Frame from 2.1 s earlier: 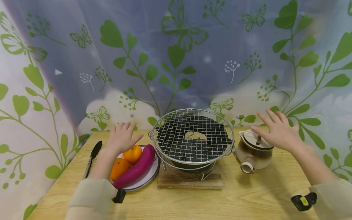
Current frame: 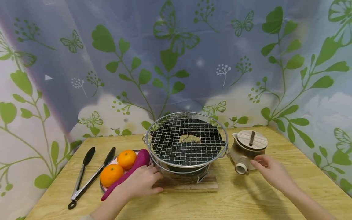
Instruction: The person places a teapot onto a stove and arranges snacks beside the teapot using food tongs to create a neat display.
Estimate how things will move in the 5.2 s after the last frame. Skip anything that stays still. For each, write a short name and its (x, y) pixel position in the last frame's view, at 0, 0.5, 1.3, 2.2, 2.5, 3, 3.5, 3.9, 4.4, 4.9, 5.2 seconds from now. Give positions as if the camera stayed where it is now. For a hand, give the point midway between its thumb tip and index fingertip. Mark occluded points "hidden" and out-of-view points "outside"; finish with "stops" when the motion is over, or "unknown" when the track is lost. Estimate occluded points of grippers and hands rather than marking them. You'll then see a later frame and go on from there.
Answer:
ceramic teapot with wooden lid: (248, 152) (248, 152) (248, 150) (248, 150) (248, 150) (247, 148) (253, 137) (254, 129) (250, 119) (236, 111) (226, 108)
right hand: (249, 157) (244, 158) (237, 155) (237, 157) (238, 157) (238, 156) (247, 147) (250, 141) (247, 133) (237, 125) (227, 122)

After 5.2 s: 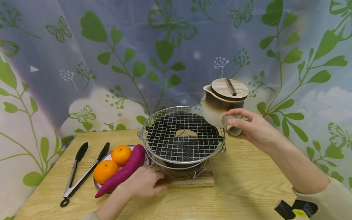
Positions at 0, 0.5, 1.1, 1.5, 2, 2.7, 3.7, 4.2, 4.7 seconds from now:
ceramic teapot with wooden lid: (224, 104) (213, 105) (208, 107) stops
right hand: (226, 118) (215, 117) (209, 120) (209, 120) (210, 117) (216, 118) (229, 145) (225, 162) (210, 180)

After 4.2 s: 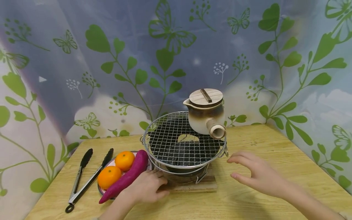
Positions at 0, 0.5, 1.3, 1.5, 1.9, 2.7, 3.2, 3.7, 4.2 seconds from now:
left hand: (167, 185) (166, 180) (144, 171) (136, 167) (115, 164) (94, 163) (93, 168) (94, 172) (95, 169)
right hand: (226, 165) (212, 185) (204, 191) stops

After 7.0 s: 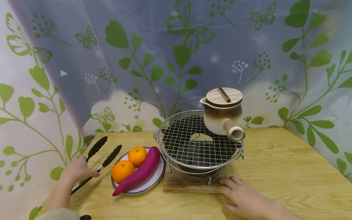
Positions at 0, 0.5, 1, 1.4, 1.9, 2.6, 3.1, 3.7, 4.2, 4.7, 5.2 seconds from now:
metal tongs with black tips: (94, 165) (97, 162) (103, 160) (107, 160) (110, 159) (113, 161) (114, 162) (115, 163) (115, 161) (113, 162) (109, 157)
orange mandarin: (137, 156) (137, 156) (137, 156) (137, 156) (137, 156) (137, 156) (137, 156) (138, 154) (139, 154) (139, 152) (137, 144)
left hand: (97, 164) (101, 160) (108, 159) (111, 159) (113, 163) (115, 165) (116, 166) (119, 166) (117, 166) (115, 165) (114, 159)

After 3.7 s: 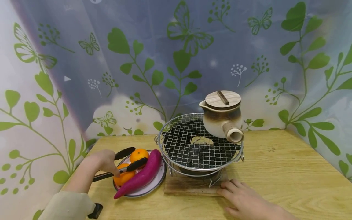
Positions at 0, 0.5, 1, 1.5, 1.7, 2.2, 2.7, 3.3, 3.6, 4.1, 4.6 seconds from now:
metal tongs with black tips: (117, 165) (116, 164) (115, 164) (111, 160) (109, 157) (106, 151) (107, 146) (112, 141) (116, 138) (125, 139) (137, 142)
orange mandarin: (140, 157) (140, 157) (140, 155) (138, 147) (137, 145) (136, 138) (139, 131) (146, 126) (151, 124) (164, 125) (177, 131)
left hand: (120, 168) (118, 169) (117, 168) (115, 161) (114, 158) (113, 152) (115, 144) (120, 138) (123, 135) (132, 135) (143, 138)

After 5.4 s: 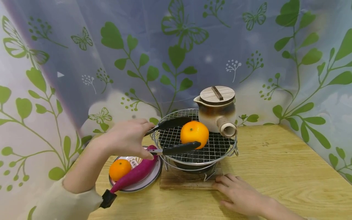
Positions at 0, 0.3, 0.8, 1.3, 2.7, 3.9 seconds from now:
metal tongs with black tips: (151, 142) (159, 144) (167, 144) (167, 144) (165, 145) (162, 149)
orange mandarin: (195, 135) (202, 139) (209, 141) (209, 141) (209, 140) (208, 145)
left hand: (155, 139) (162, 140) (169, 141) (169, 142) (166, 144) (163, 147)

